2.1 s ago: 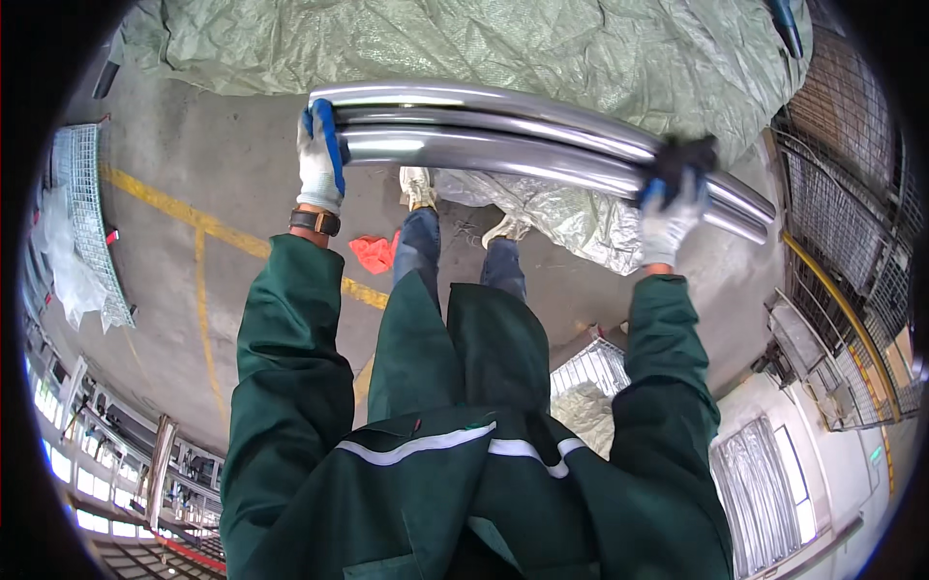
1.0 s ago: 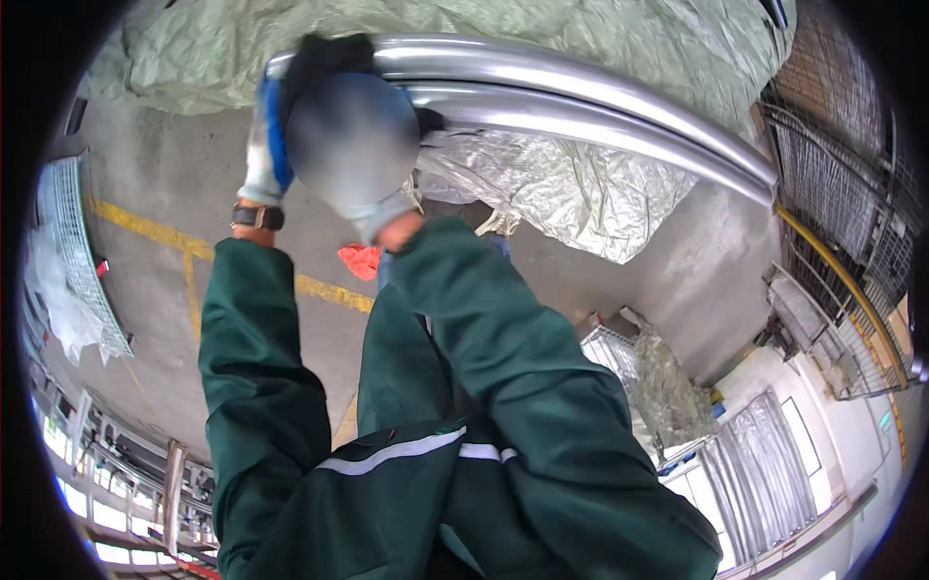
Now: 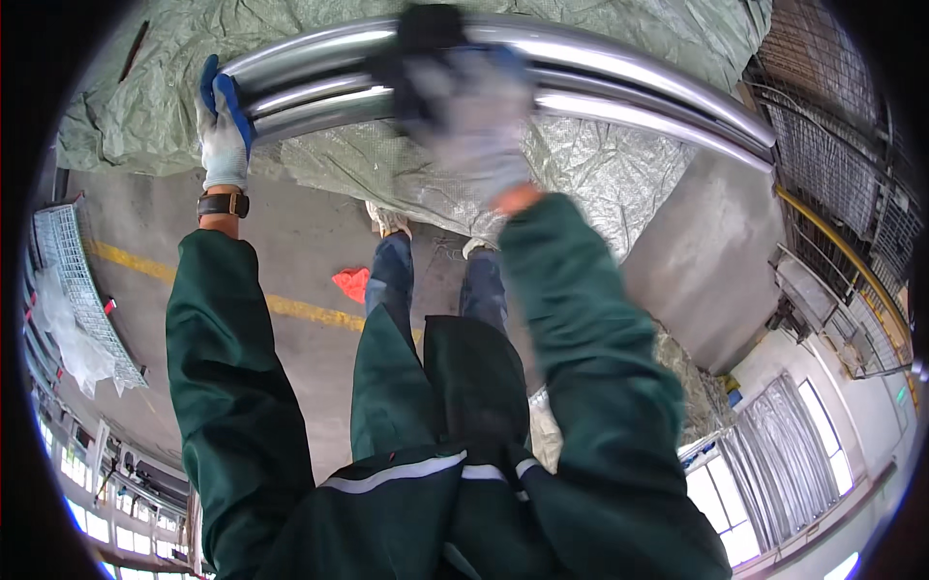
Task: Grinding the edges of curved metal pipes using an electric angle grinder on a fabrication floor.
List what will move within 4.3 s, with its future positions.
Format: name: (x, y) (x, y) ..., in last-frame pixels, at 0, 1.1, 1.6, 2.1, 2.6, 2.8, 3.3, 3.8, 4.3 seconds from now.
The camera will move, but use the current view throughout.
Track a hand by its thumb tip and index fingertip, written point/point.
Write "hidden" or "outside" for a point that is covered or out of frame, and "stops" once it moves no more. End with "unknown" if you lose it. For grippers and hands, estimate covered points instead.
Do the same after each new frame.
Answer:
curved shiny metal pipe: (530, 96) (475, 129) (503, 119) (510, 111) (501, 102) (495, 105) (518, 141) (569, 159) (493, 201)
curved shiny metal pipe: (530, 43) (489, 66) (525, 56) (497, 38) (510, 20) (505, 18) (508, 48) stops
black cloth: (428, 61) (695, 145) (329, 113) (541, 73) (715, 132) (719, 187) (743, 190) (446, 141) (640, 180)
left hand: (238, 77)/(226, 65) (264, 143)/(250, 111) (285, 127)/(273, 97) (365, 86)/(356, 41) (275, 83)/(258, 44) (249, 92)/(234, 54) (308, 145)/(281, 96) (372, 157)/(345, 101) (221, 242)/(196, 245)
right hand: (429, 115)/(436, 65) (679, 158)/(698, 143) (330, 169)/(310, 126) (508, 120)/(539, 91) (699, 150)/(721, 132) (729, 186)/(730, 184) (739, 210)/(747, 200) (432, 192)/(422, 163) (629, 207)/(652, 177)

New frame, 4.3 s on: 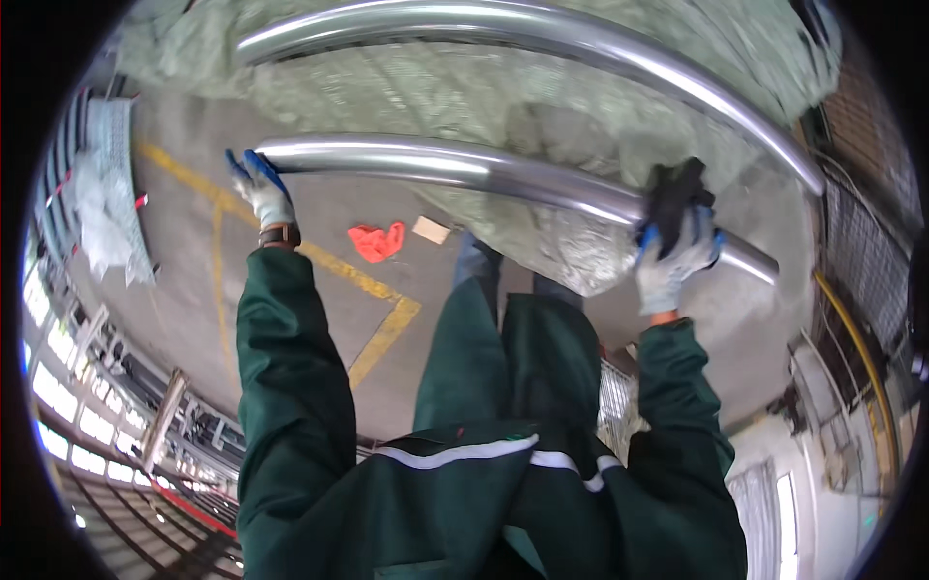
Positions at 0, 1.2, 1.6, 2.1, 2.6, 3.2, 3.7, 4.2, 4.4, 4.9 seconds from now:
curved shiny metal pipe: (515, 177) (528, 164) (509, 115) (621, 151) (595, 130) (594, 122) (573, 127) (588, 143) (550, 146) (533, 162)
curved shiny metal pipe: (552, 32) (552, 32) (552, 32) (552, 32) (552, 32) (598, 68) (570, 81) (583, 93) (544, 97) (534, 117)
black cloth: (674, 200) (703, 218) (695, 152) (556, 112) (795, 214) (802, 216) (783, 171) (532, 67) (771, 166) (622, 124)
left hand: (265, 151)/(242, 148) (314, 113)/(362, 107) (283, 107)/(326, 87) (390, 91)/(358, 56) (495, 87)/(487, 34) (477, 61)/(478, 10) (466, 77)/(465, 25) (473, 92)/(463, 37) (454, 105)/(439, 53) (462, 151)/(446, 97)
right hand: (655, 225)/(687, 201) (688, 252)/(706, 219) (680, 199)/(701, 162) (543, 136)/(572, 113) (788, 234)/(805, 219) (781, 238)/(799, 232) (771, 194)/(794, 174) (592, 107)/(596, 76) (762, 194)/(782, 177) (595, 175)/(616, 126)

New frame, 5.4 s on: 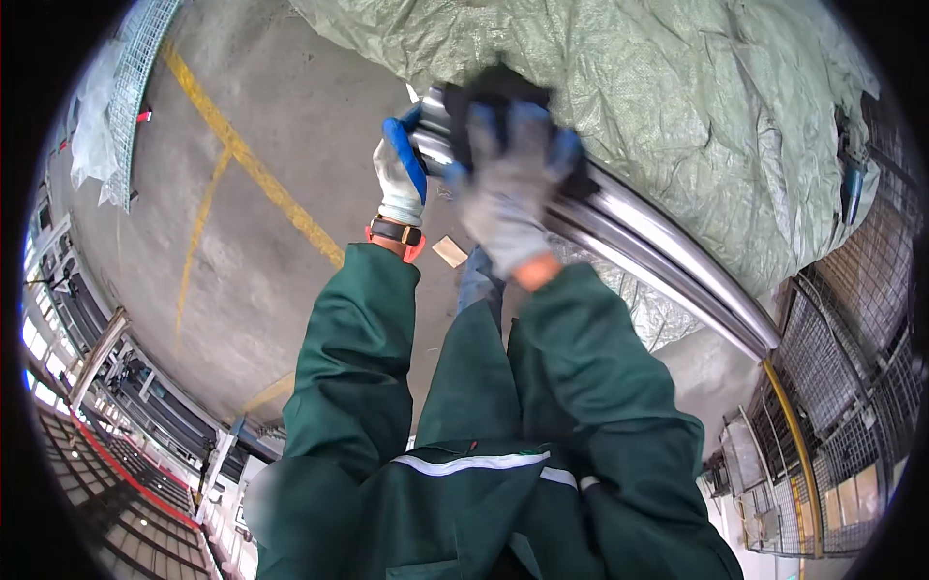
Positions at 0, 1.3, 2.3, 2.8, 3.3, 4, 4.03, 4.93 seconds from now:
curved shiny metal pipe: (602, 242) (616, 227) (616, 237) (588, 272) (577, 250) (630, 180) (628, 180) (645, 225)
curved shiny metal pipe: (624, 206) (630, 192) (633, 203) (605, 240) (597, 218) (647, 153) (645, 153) (671, 197)
black cloth: (501, 116) (747, 266) (826, 263) stops
blue angle grinder: (851, 174) hidden hidden (817, 95) (851, 178) (809, 431) (811, 439) (750, 408)
left hand: (396, 128)/(401, 113) (564, 178)/(584, 135) (541, 179)/(560, 135) (502, 217)/(511, 174) (507, 198)/(525, 158) (549, 122)/(567, 92) (546, 122)/(564, 92) (677, 403)/(708, 372)
right hand: (453, 167)/(477, 116) (704, 276)/(737, 261) (834, 242)/(833, 207) (812, 122)/(835, 121) (834, 199)/(846, 195) (810, 405)/(805, 418) (813, 412)/(806, 426) (733, 393)/(736, 383)

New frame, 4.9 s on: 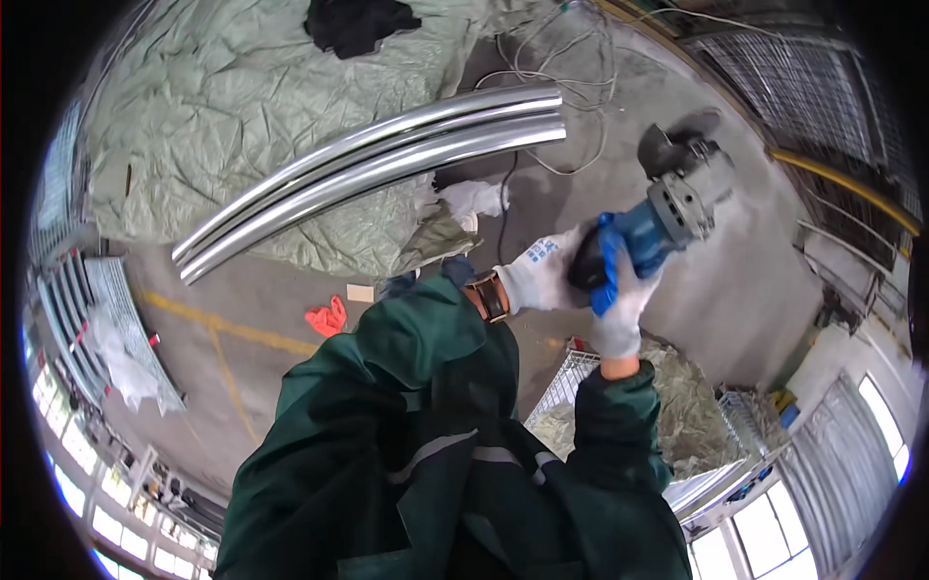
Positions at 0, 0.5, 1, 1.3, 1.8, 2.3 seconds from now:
curved shiny metal pipe: (363, 177) (363, 177) (363, 177) (363, 177) (387, 215) (379, 221)
curved shiny metal pipe: (353, 144) (353, 144) (353, 144) (353, 144) (369, 179) (357, 188)
blue angle grinder: (649, 226) (633, 238) (637, 246) (640, 242) (517, 174) (500, 155)
left hand: (574, 298)/(586, 236) (582, 330)/(589, 263) (597, 330)/(599, 271) (522, 300)/(521, 259) (303, 211)/(289, 186) (294, 222)/(280, 194)
right hand: (619, 231)/(639, 215) (668, 253)/(632, 214) (660, 248)/(635, 224) (626, 236)/(637, 215) (526, 217)/(539, 155) (520, 197)/(521, 139)

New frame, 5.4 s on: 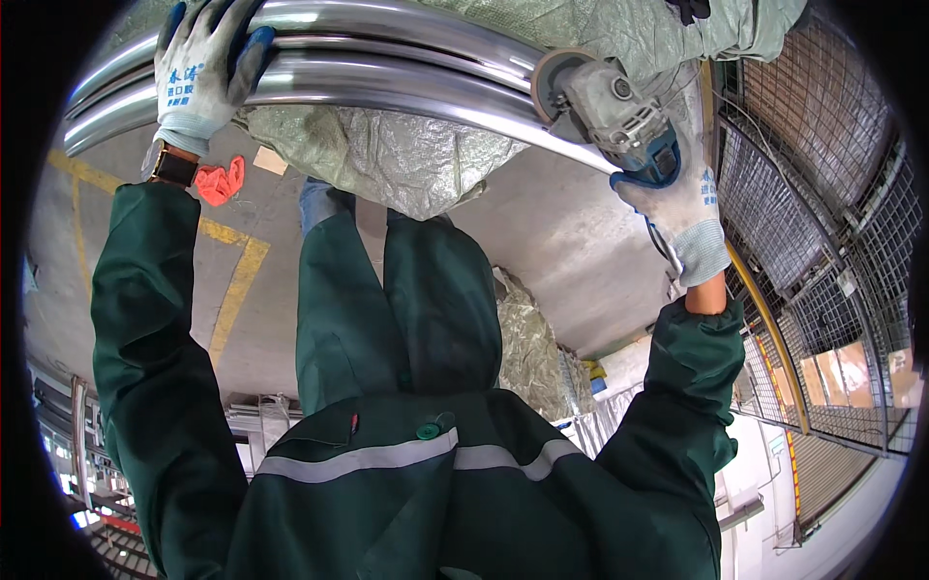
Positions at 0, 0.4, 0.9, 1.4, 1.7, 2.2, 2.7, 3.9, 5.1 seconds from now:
curved shiny metal pipe: hidden (390, 22) (394, 18) (390, 15) (389, 15) (388, 18) (388, 15) (416, 24) (382, 23)
blue angle grinder: (621, 122) (598, 116) (594, 109) (591, 104) (617, 122) (615, 121) (613, 119) (609, 255) (566, 160)
right hand: (616, 182)/(647, 122) (600, 178)/(629, 122) (598, 171)/(634, 113) (595, 169)/(629, 109) (608, 173)/(638, 119) (609, 175)/(636, 121) (613, 173)/(643, 115) (586, 282)/(608, 255) (541, 215)/(592, 167)

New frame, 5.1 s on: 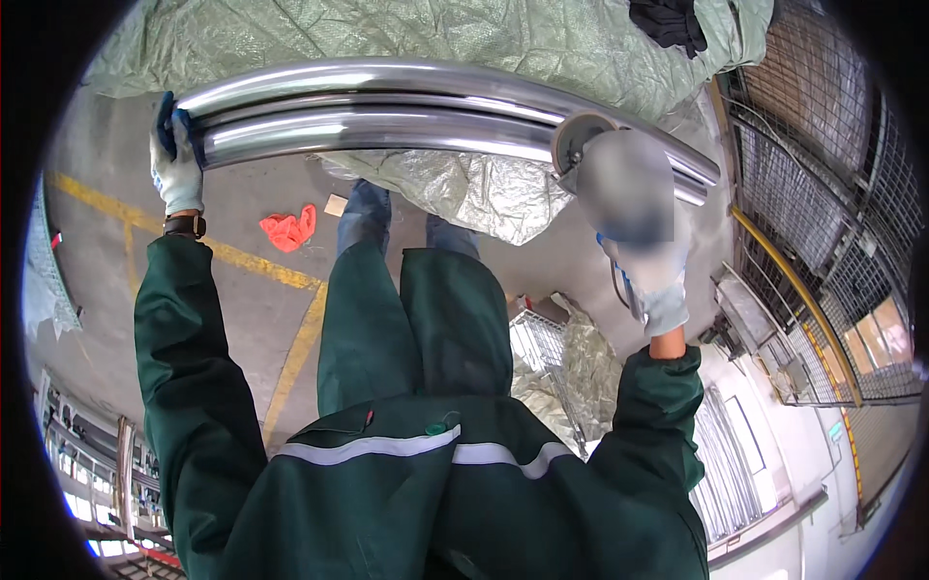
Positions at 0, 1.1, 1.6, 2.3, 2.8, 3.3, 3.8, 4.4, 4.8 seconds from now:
blue angle grinder: (621, 191) (618, 147) (609, 144) (620, 145) (623, 145) (629, 146) (622, 144) (605, 133) (617, 143)
right hand: (608, 238)/(641, 194) (623, 203)/(643, 149) (618, 197)/(637, 141) (625, 199)/(644, 148) (627, 200)/(645, 144) (632, 199)/(648, 147) (628, 197)/(644, 145) stops

